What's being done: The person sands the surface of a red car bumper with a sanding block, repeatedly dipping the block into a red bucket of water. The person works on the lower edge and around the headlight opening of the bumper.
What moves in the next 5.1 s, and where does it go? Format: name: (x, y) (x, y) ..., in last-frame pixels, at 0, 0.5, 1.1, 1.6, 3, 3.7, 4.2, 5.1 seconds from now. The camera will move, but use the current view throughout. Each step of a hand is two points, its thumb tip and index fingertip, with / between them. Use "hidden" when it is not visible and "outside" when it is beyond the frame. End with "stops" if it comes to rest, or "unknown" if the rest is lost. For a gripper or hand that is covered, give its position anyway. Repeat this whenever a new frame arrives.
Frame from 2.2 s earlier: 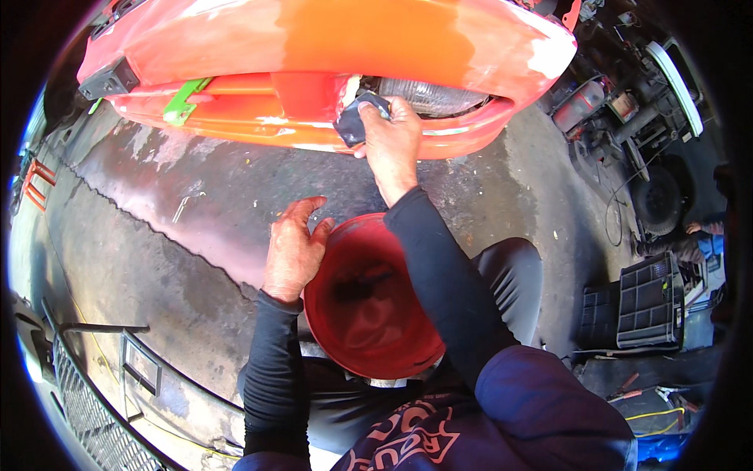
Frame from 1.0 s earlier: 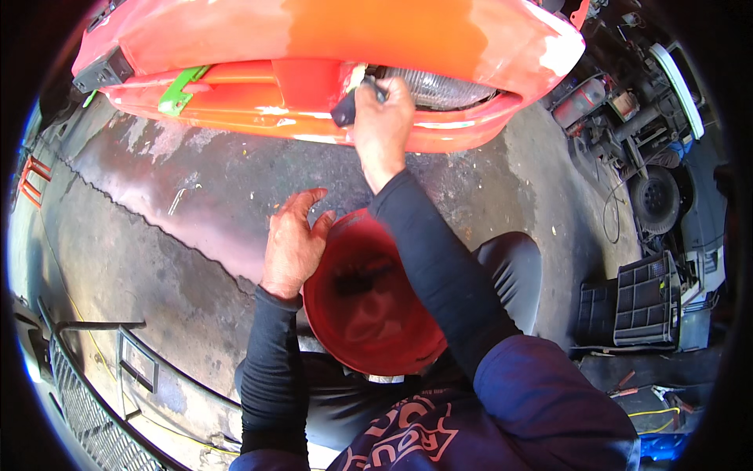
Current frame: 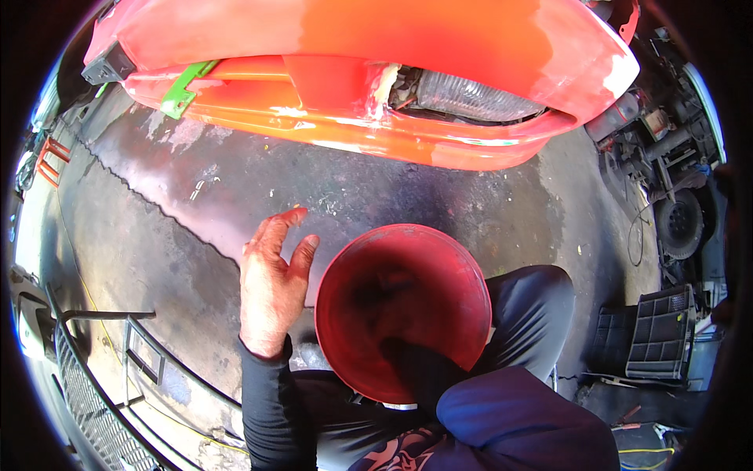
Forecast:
dark sandpaper-wrapped sanding block: (387, 225) (373, 246) (398, 165) (390, 97) (396, 106) (400, 108) (386, 106) (368, 112)
left hand: (309, 238)/(301, 212) (365, 244)/(367, 229) (320, 209)/(309, 178) (329, 219)/(319, 186) (330, 223)/(317, 189) (329, 220)/(317, 183) (329, 224)/(315, 187) (338, 225)/(324, 189)
right hand: (369, 324)/(359, 318) (363, 248)/(371, 239) (386, 171)/(396, 147) (390, 95)/(402, 86) (399, 89)/(406, 88) (400, 88)/(403, 86) (391, 85)/(396, 89) (382, 96)/(385, 106)

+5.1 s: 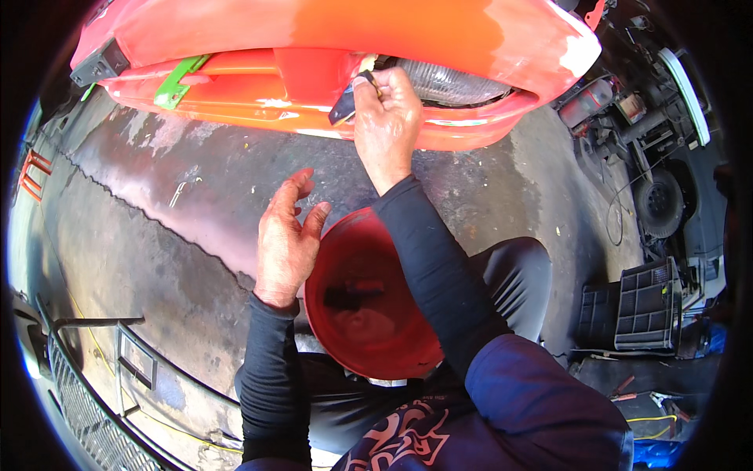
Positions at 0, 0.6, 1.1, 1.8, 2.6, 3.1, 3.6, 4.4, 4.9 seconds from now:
dark sandpaper-wrapped sanding block: (347, 101) (348, 104) (345, 105) (353, 100) (361, 95) (346, 115) (350, 91) (371, 102) (355, 103)
right hand: (359, 86)/(362, 95) (360, 82)/(364, 89) (359, 83)/(365, 96) (361, 90)/(366, 95) (374, 82)/(377, 79) (358, 97)/(363, 106) (364, 80)/(367, 87) (375, 94)/(377, 90) (365, 87)/(368, 82)

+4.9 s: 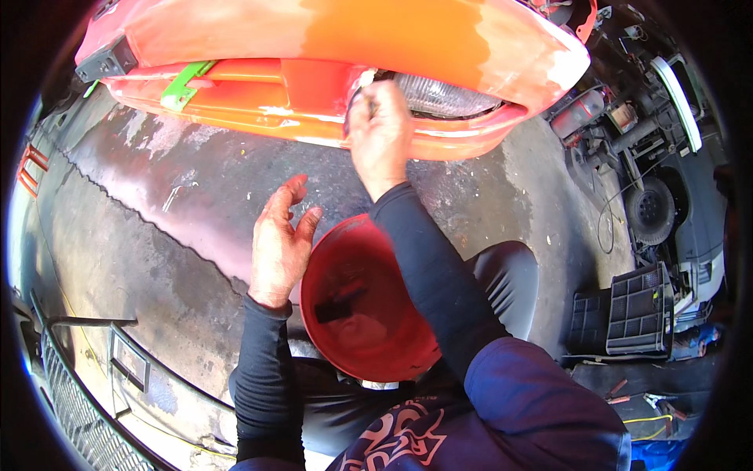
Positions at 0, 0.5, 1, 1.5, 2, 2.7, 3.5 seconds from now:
dark sandpaper-wrapped sanding block: (353, 113) (355, 103) (363, 108) (365, 109) (364, 97) (360, 101) (354, 111)
right hand: (363, 98)/(366, 93) (365, 93)/(368, 92) (374, 86)/(379, 82) (369, 85)/(376, 80) (377, 81)/(380, 80) (370, 84)/(373, 82) (362, 97)/(367, 97)

